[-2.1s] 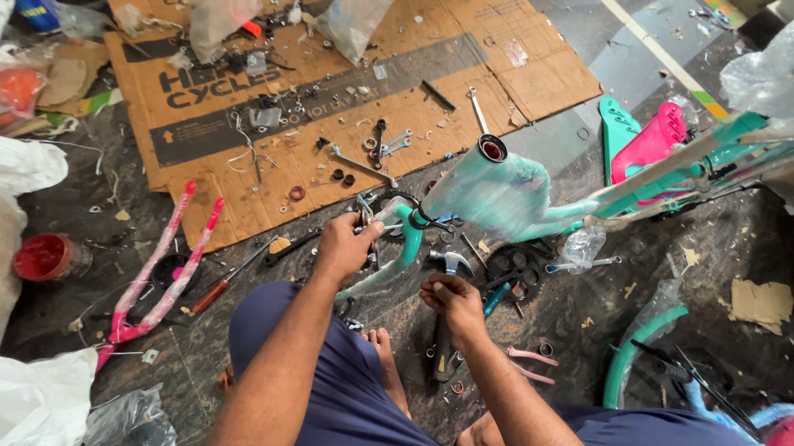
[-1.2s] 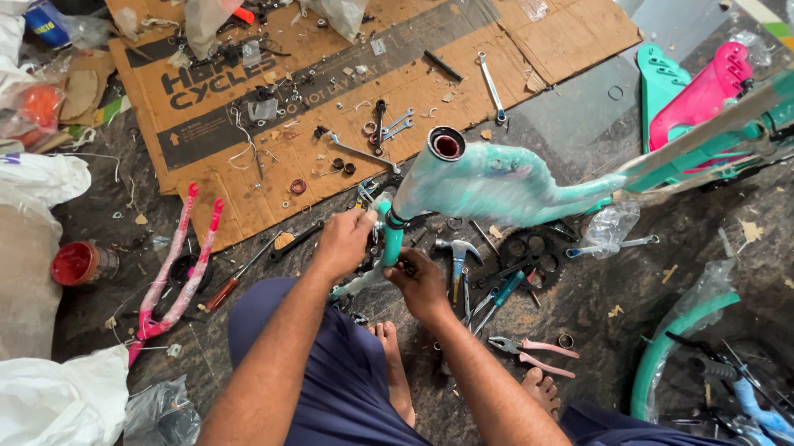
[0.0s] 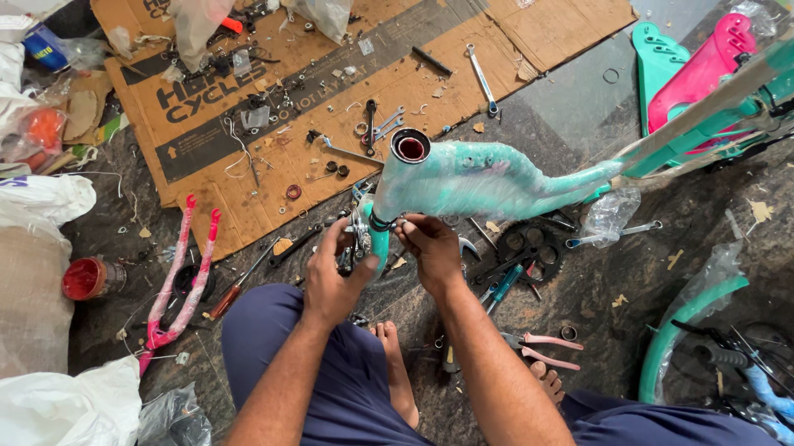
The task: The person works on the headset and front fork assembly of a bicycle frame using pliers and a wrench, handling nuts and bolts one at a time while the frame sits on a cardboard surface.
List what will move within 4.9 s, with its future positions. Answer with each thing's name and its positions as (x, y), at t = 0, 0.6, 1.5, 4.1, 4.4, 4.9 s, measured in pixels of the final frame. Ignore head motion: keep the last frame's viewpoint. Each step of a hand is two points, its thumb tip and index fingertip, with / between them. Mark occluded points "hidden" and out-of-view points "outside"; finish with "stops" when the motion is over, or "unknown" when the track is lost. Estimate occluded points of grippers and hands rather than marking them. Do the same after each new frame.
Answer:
teal plastic-wrapped mudguard: (667, 330) (667, 330) (667, 330) (673, 326) (571, 280) (534, 265)
teal bicycle fork: (378, 245) (377, 245) (375, 241) (386, 223) stops
metal brake caliper: (356, 237) (355, 236) (352, 234) (363, 207) stops
left hand: (375, 260)/(345, 223) (376, 258)/(344, 220) (381, 261)/(321, 211) (406, 240)/(344, 203) (390, 236)/(343, 197) (387, 238)/(347, 191)
right hand: (409, 226)/(409, 218) (396, 229)/(398, 220) (422, 217)/(402, 228) (763, 413)/outside (644, 364)/(668, 300) (569, 319)/(574, 281)

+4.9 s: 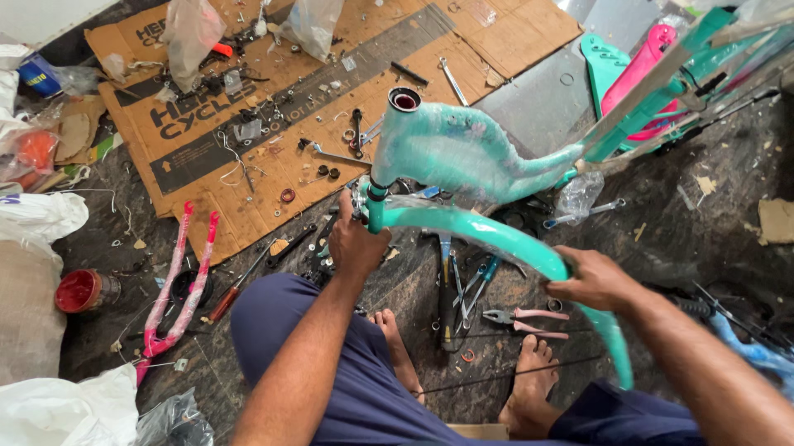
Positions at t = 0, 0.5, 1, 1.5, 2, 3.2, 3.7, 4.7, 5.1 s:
teal plastic-wrapped mudguard: (515, 244) (451, 223) (420, 219) (400, 217) (406, 218) (404, 216) (404, 216) (404, 216) (395, 217)
left hand: (382, 227)/(345, 185) (382, 230)/(344, 187) (385, 229)/(344, 186) (387, 234)/(346, 190) (377, 249)/(330, 209) (387, 268)/(392, 268) (385, 267)/(386, 259) (365, 234)/(354, 227) (377, 224)/(352, 197)
right hand: (550, 288)/(550, 258) (499, 263)/(492, 228) (475, 258)/(470, 220) (458, 258)/(454, 224) (448, 228)/(447, 224) (393, 277)/(390, 261) (402, 272)/(399, 260) (406, 232)/(405, 223) (399, 214)/(399, 208)

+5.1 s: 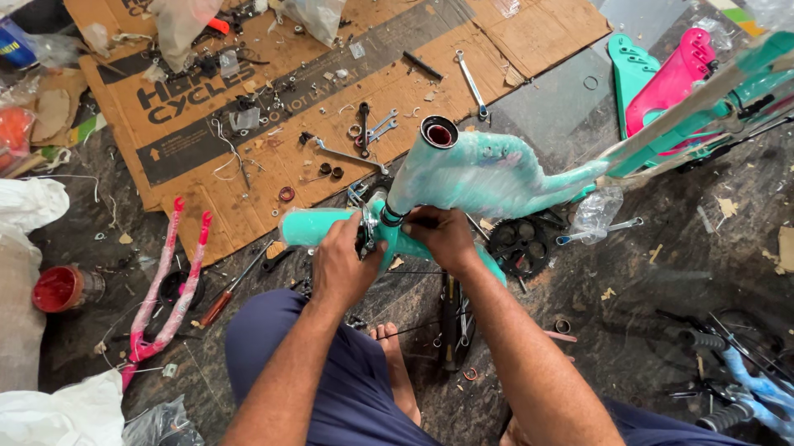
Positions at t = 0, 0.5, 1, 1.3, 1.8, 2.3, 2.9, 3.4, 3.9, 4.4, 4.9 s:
teal plastic-wrapped mudguard: (404, 240) (400, 239) (398, 238) (398, 236) (397, 239) (397, 237) (406, 238) (421, 234) (419, 228) (411, 234) (404, 247)
pink-handled pliers: (558, 337) (558, 337) (558, 337) (558, 337) (558, 337) (558, 337) (558, 337) (558, 337) (528, 331) (528, 344) (498, 333)
left hand: (383, 245)/(357, 212) (377, 242)/(357, 211) (376, 243)/(355, 212) (376, 241)/(355, 211) (377, 242)/(354, 213) (378, 239)/(356, 210) (381, 243)/(359, 214) (382, 255)/(352, 218) (393, 251)/(356, 206) (397, 250)/(350, 215) (402, 250)/(351, 215)
right hand: (406, 229)/(407, 221) (405, 229)/(408, 219) (406, 224)/(410, 221) (408, 230)/(413, 212) (405, 225)/(411, 215) (406, 220)/(410, 220) (400, 228)/(403, 217) (519, 306)/(525, 291) (531, 346)/(531, 337) (526, 355)/(528, 351) (505, 360)/(503, 349)

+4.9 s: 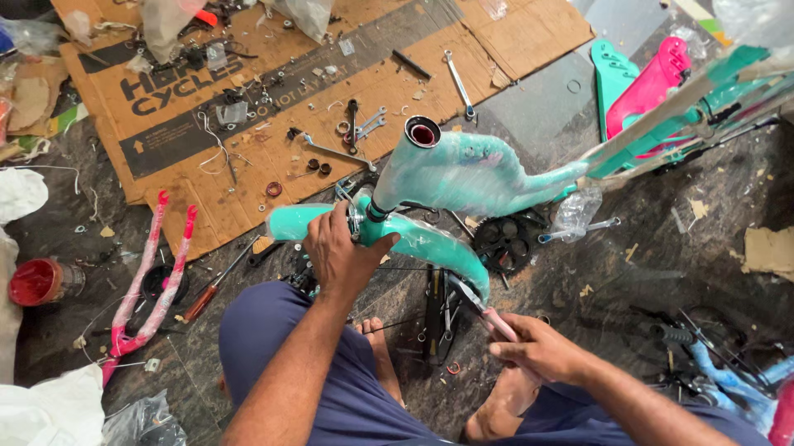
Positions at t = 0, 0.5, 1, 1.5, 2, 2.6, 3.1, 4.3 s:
teal plastic-wrapped mudguard: (399, 234) (398, 233) (396, 249) (389, 252) (384, 254) stops
pink-handled pliers: (488, 313) (460, 326) (444, 280) (420, 264) (408, 257) stops
left hand: (397, 240)/(349, 203) (378, 231)/(346, 192) (378, 242)/(364, 194) (377, 244)/(362, 197) (373, 248)/(359, 197) stops
right hand: (491, 350)/(489, 340) (460, 358)/(467, 345) (445, 300)/(444, 267) (442, 292)/(435, 259) (447, 283)/(443, 249) (440, 288)/(440, 262) (445, 285)/(433, 256) (451, 284)/(446, 256)

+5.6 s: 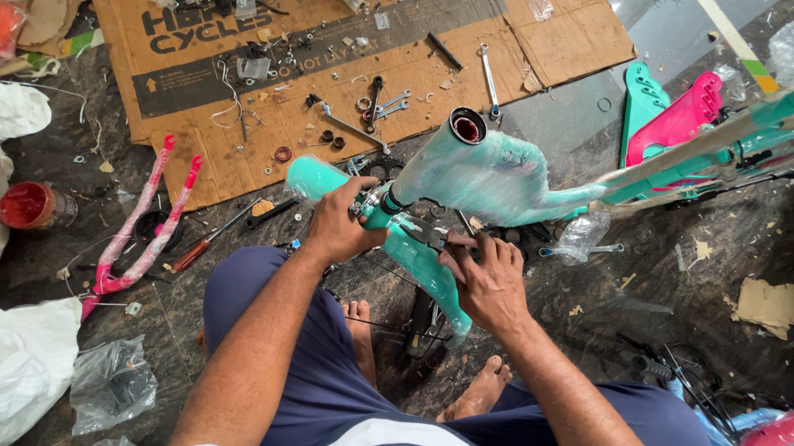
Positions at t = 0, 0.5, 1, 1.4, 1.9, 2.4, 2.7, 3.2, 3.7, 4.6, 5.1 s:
right hand: (454, 268)/(453, 239) (442, 277)/(447, 249) (449, 285)/(445, 247) (446, 275)/(452, 248) (445, 275)/(451, 250) (448, 279)/(446, 251) (450, 275)/(447, 242) (447, 272)/(449, 239) (447, 272)/(451, 250) (449, 266)/(454, 252) (439, 281)/(440, 247)

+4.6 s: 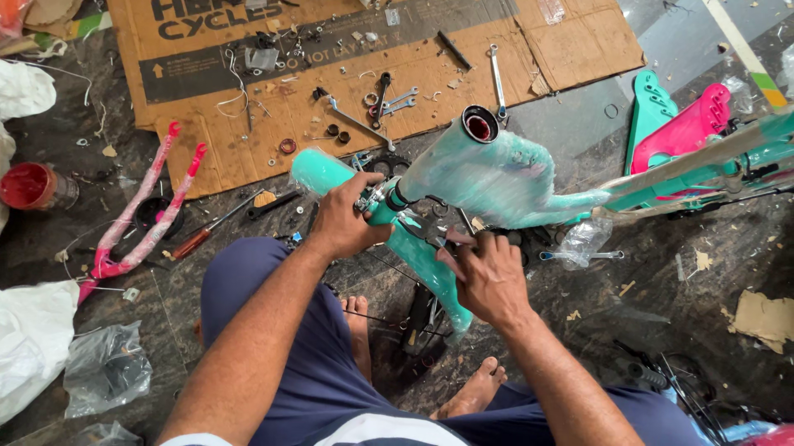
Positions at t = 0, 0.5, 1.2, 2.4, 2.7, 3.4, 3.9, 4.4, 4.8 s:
teal plastic-wrapped mudguard: (397, 235) (399, 238) (398, 226) (404, 225) (397, 224) (389, 220) (389, 221) (385, 220) (381, 221)
pink-handled pliers: (442, 239) (440, 247) (446, 241) (549, 132) (545, 130) (537, 133) (493, 262) (426, 268) (426, 245)
metal brake caliper: (368, 199) (372, 202) (371, 195) (367, 199) (361, 197) (351, 194) stops
left hand: (388, 232)/(380, 181) (392, 232)/(380, 178) (373, 215)/(304, 193) (370, 216)/(398, 207) (360, 216)/(386, 206) (352, 207)/(379, 201) stops
right hand: (452, 268)/(457, 255) (441, 283)/(443, 249) (447, 276)/(451, 239) (512, 174)/(544, 165) (507, 175)/(542, 166) (497, 177)/(530, 160) (466, 280)/(476, 269) (424, 302)/(428, 269) (425, 285)/(433, 252)

